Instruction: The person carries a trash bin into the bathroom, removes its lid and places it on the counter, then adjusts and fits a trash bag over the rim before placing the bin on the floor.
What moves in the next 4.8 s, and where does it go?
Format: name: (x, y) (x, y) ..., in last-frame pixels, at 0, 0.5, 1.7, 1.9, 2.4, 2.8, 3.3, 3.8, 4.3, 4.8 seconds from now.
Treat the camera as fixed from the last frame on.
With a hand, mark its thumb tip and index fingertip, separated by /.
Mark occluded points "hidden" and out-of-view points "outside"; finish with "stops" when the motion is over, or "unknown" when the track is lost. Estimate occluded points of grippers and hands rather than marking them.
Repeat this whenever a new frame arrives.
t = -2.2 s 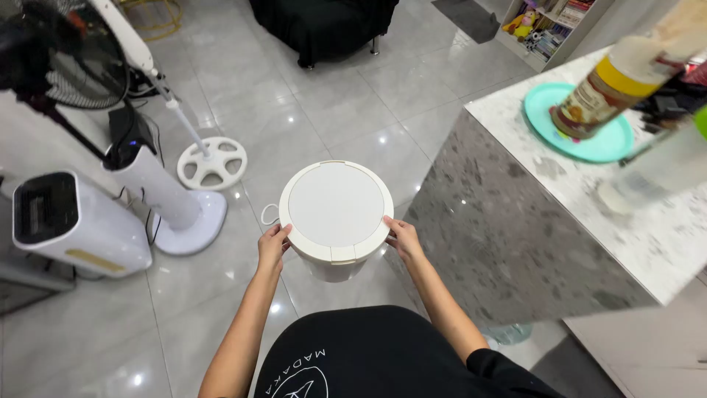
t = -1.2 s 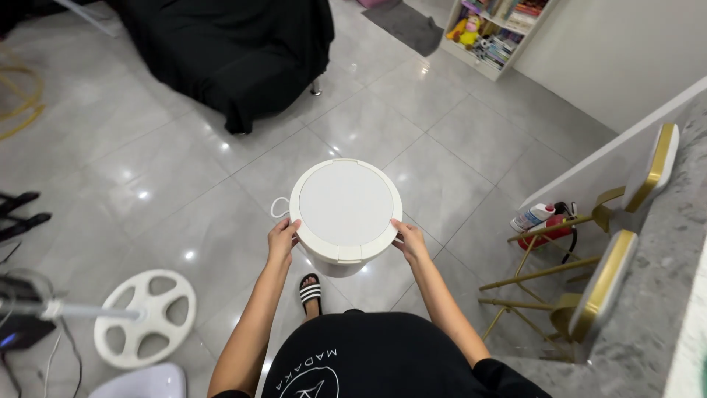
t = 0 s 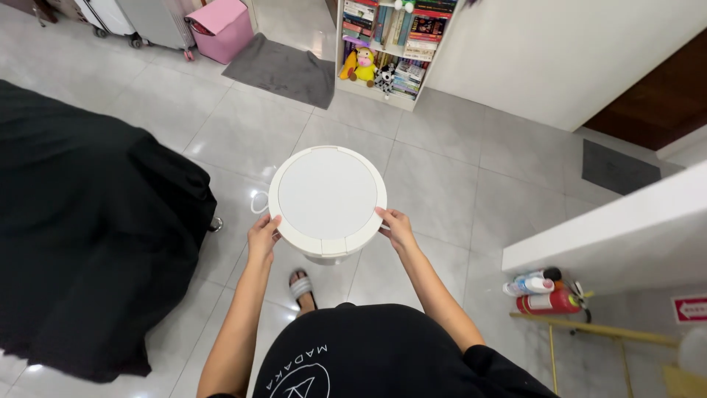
white trash bin: (328, 230) (299, 111) outside outside outside outside outside outside outside outside
round white bin lid: (328, 200) (302, 88) outside outside outside outside outside outside outside outside
left hand: (278, 217)/(278, 212) (260, 91)/(261, 93) outside outside outside outside outside outside outside outside
right hand: (379, 208)/(377, 213) (341, 96)/(340, 106) outside outside outside outside outside outside outside outside

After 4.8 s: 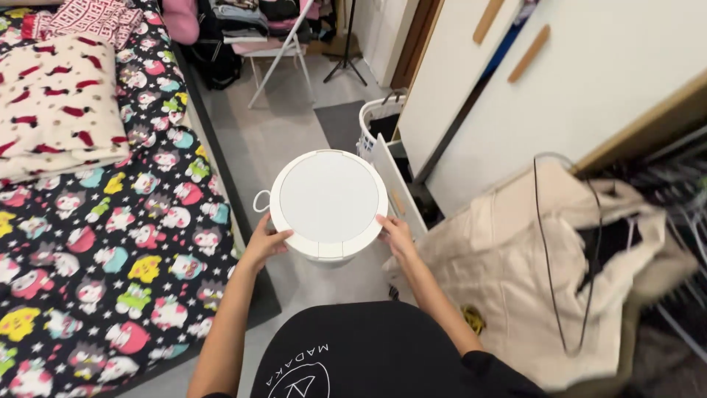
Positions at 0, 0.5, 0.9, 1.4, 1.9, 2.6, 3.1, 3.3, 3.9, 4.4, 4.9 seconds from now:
white trash bin: (328, 230) (325, 142) (316, 79) (337, 31) outside outside outside outside outside outside outside
round white bin lid: (328, 205) (325, 122) (319, 62) (340, 18) outside outside outside outside outside outside outside
brown wooden door with black handle: (415, 44) (415, 44) (415, 44) (415, 44) (415, 44) (415, 44) (415, 44) (415, 44) (532, 2) (533, 4) (534, 7)
left hand: (291, 232)/(275, 209) (292, 139)/(281, 127) (291, 65)/(279, 59) (314, 17)/(305, 16) outside outside outside outside outside outside outside
right hand: (380, 216)/(377, 218) (369, 133)/(368, 139) (356, 79)/(356, 86) (370, 33)/(370, 38) (389, 6)/(389, 12) outside/(407, 9) outside outside outside outside outside

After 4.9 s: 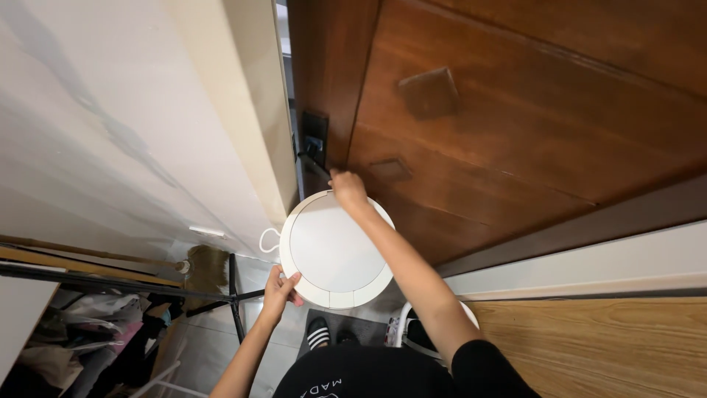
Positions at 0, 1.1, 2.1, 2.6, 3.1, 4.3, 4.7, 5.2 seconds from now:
white trash bin: (337, 256) (367, 233) (381, 194) (387, 173) (398, 155) (374, 71) (380, 39) (408, 25)
round white bin lid: (337, 249) (369, 225) (382, 185) (389, 164) (400, 147) (377, 54) (384, 32) (415, 19)
brown wooden door with black handle: (475, 133) (494, 143) (514, 116) (526, 113) (534, 106) (527, 56) stops
left hand: (297, 272)/(293, 272) (330, 248)/(325, 244) (342, 197)/(336, 198) (348, 172)/(343, 173) (361, 154)/(356, 153) (347, 55)/(343, 62) (358, 28)/(352, 35) (391, 7)/(388, 14)
right hand: (331, 180)/(335, 178) (409, 239)/(420, 228) (419, 205)/(426, 195) (422, 185)/(430, 181) (431, 165)/(440, 163) (402, 73)/(409, 70) (403, 48)/(411, 48) (430, 39)/(437, 42)

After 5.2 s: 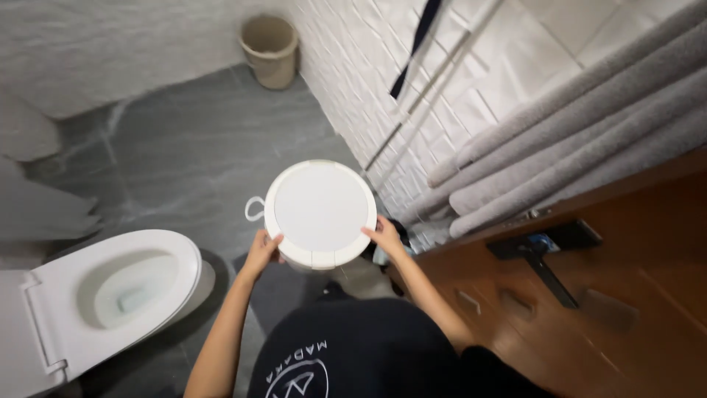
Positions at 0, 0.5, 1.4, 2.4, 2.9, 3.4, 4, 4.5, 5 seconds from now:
white trash bin: (319, 230) (356, 204) (375, 200) (398, 280) (416, 345) outside outside outside (435, 346)
round white bin lid: (320, 213) (362, 192) (385, 195) (413, 281) (433, 351) outside outside outside (452, 351)
brown wooden door with black handle: (574, 293) (574, 293) (633, 341) outside outside outside outside stops
left hand: (282, 233)/(277, 232) (317, 199)/(314, 199) (348, 178)/(346, 176) (384, 241)/(384, 238) (414, 299)/(411, 295) (430, 348)/(429, 343) (435, 365)/(433, 360) (437, 352)/(436, 348) (424, 295)/(425, 292)
right hand: (363, 229)/(368, 214) (409, 215)/(416, 228) (424, 235)/(448, 250) (398, 356)/(413, 386) outside outside outside outside outside

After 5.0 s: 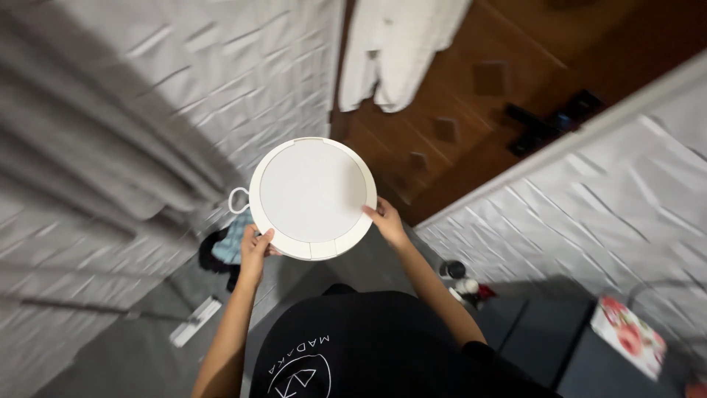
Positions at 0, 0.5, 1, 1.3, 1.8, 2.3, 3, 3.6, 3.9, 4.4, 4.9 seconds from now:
white trash bin: (313, 212) (236, 259) (218, 317) (223, 361) outside outside outside outside outside outside outside
round white bin lid: (313, 198) (228, 248) (205, 317) (176, 366) outside outside outside outside outside outside outside
left hand: (270, 231)/(267, 229) (203, 302)/(201, 301) (221, 361)/(221, 368) outside outside outside outside outside outside outside outside
right hand: (364, 208)/(369, 198) (275, 226)/(277, 216) (224, 274)/(217, 264) (184, 303)/(185, 303) outside outside outside outside outside outside outside

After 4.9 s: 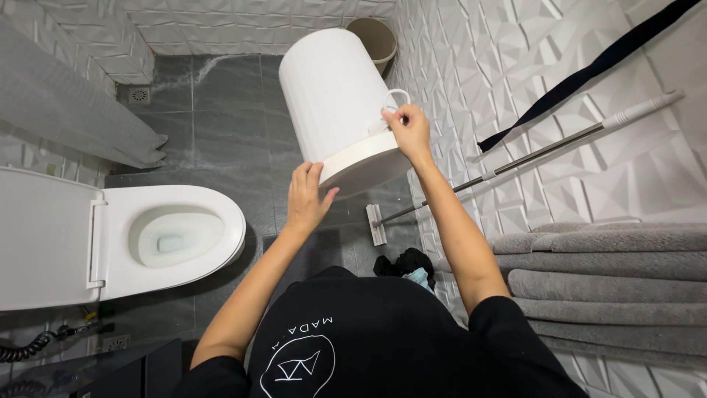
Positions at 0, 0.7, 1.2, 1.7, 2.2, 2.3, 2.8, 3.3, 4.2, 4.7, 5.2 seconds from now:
white trash bin: (335, 97) (344, 118) (302, 183) (307, 199) (326, 200) (325, 195) (321, 175) (310, 173) (233, 339) outside outside
round white bin lid: (366, 166) (381, 181) (361, 205) (363, 173) (378, 156) (382, 154) (419, 154) (388, 161) (264, 263) outside outside
left hand: (335, 190)/(319, 163) (353, 192)/(341, 171) (347, 179)/(330, 162) (337, 165)/(337, 174) (315, 180)/(305, 186) (307, 185)/(299, 189) (277, 170)/(273, 170) (289, 175)/(281, 181) (222, 360)/(230, 362) outside outside
right hand: (386, 114)/(397, 123) (399, 121)/(405, 131) (348, 186)/(351, 156) (356, 190)/(357, 173) (398, 154)/(394, 146) (408, 153)/(403, 142) (468, 158)/(462, 151) (445, 176)/(438, 169) (316, 217)/(297, 192) (184, 392)/(154, 360) outside

